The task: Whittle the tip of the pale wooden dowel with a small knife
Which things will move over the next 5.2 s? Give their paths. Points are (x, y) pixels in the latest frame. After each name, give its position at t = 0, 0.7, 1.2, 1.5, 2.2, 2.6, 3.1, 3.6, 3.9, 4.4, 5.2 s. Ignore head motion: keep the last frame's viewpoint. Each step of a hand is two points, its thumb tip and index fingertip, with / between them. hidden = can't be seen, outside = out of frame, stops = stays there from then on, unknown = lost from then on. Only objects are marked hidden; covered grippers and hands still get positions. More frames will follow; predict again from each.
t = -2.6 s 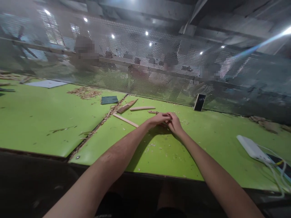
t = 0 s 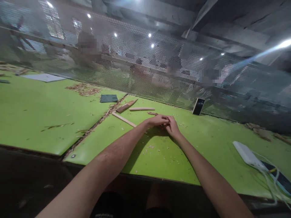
left hand: (173, 123)/(171, 124) (173, 122)/(171, 123) (173, 122)/(171, 124) (173, 123)/(171, 124) (172, 119)/(171, 121) (172, 120)/(171, 120) (171, 122)/(171, 121) (170, 121)/(171, 121) (169, 121)/(171, 121) stops

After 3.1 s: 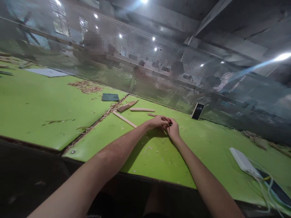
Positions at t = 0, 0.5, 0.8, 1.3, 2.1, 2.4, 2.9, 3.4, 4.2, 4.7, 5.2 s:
small carving knife: (170, 124) (170, 124) (169, 124) (169, 124) (169, 123) (169, 123) (170, 123) (170, 123) (169, 124) (168, 121) (166, 118)

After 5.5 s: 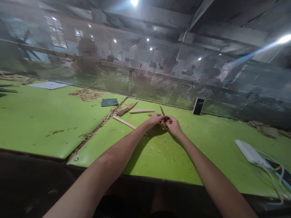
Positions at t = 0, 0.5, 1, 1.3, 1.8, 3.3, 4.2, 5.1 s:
pale wooden dowel with whittled tip: (128, 124) (128, 124) (128, 124) (128, 124) (135, 123) (129, 123) (129, 124) (142, 127)
small carving knife: (164, 116) (169, 115) (173, 115) (172, 115) (170, 115) (169, 118) (168, 118) (161, 128)
left hand: (169, 119)/(167, 119) (171, 124)/(169, 122) (171, 121)/(169, 119) (147, 124)/(147, 124) (144, 121)/(144, 123) (153, 124)/(149, 126) (150, 126)/(149, 127) (151, 139)/(154, 138)

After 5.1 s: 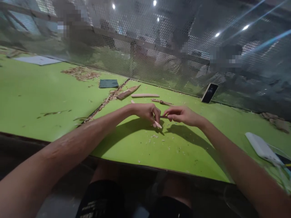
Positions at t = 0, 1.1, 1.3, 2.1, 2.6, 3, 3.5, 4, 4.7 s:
small carving knife: (167, 116) (161, 129) (161, 129) (161, 131) (162, 132) (161, 131) (159, 131) (160, 131) (162, 135)
left hand: (155, 127)/(158, 126) (152, 131)/(153, 130) (152, 131)/(154, 130) (154, 132)/(154, 131) (153, 132)/(154, 131) stops
right hand: (166, 117)/(164, 118) (157, 129)/(158, 129) (157, 129)/(160, 130) (160, 130)/(160, 131) (161, 131)/(164, 134) (160, 130)/(162, 133) (157, 130)/(160, 131) (159, 131)/(161, 135) (161, 134)/(165, 138)

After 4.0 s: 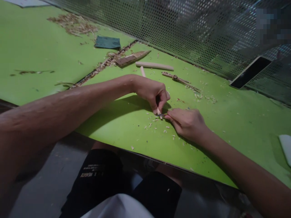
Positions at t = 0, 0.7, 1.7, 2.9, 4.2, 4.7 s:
small carving knife: (167, 115) (169, 121) (162, 115) (165, 119) (160, 115) (161, 116)
left hand: (158, 118)/(158, 114) (155, 116)/(157, 114) (154, 115)/(156, 114) (155, 117)/(156, 115) (150, 122)/(154, 115) (153, 122)/(154, 114)
right hand: (165, 116)/(168, 120) (168, 119)/(172, 124) (159, 115)/(163, 116) (164, 118)/(168, 124) (158, 115)/(160, 116) (158, 114)/(160, 116)

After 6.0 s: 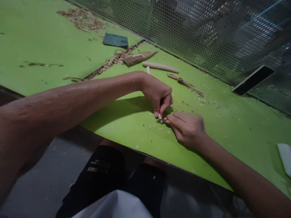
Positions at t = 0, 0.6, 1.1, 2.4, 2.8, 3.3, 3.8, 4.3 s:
left hand: (157, 119)/(158, 116) (157, 120)/(158, 116) (159, 123)/(158, 115) (160, 121)/(160, 117) (156, 116)/(161, 116) (156, 116)/(160, 117) (157, 117)/(158, 116) (164, 120)/(159, 116)
right hand: (166, 120)/(166, 122) (162, 119)/(161, 117) (162, 119)/(161, 119) (166, 122)/(162, 120) (162, 120)/(161, 117) (162, 122)/(162, 120) (164, 124)/(165, 124) (163, 119)/(163, 119)

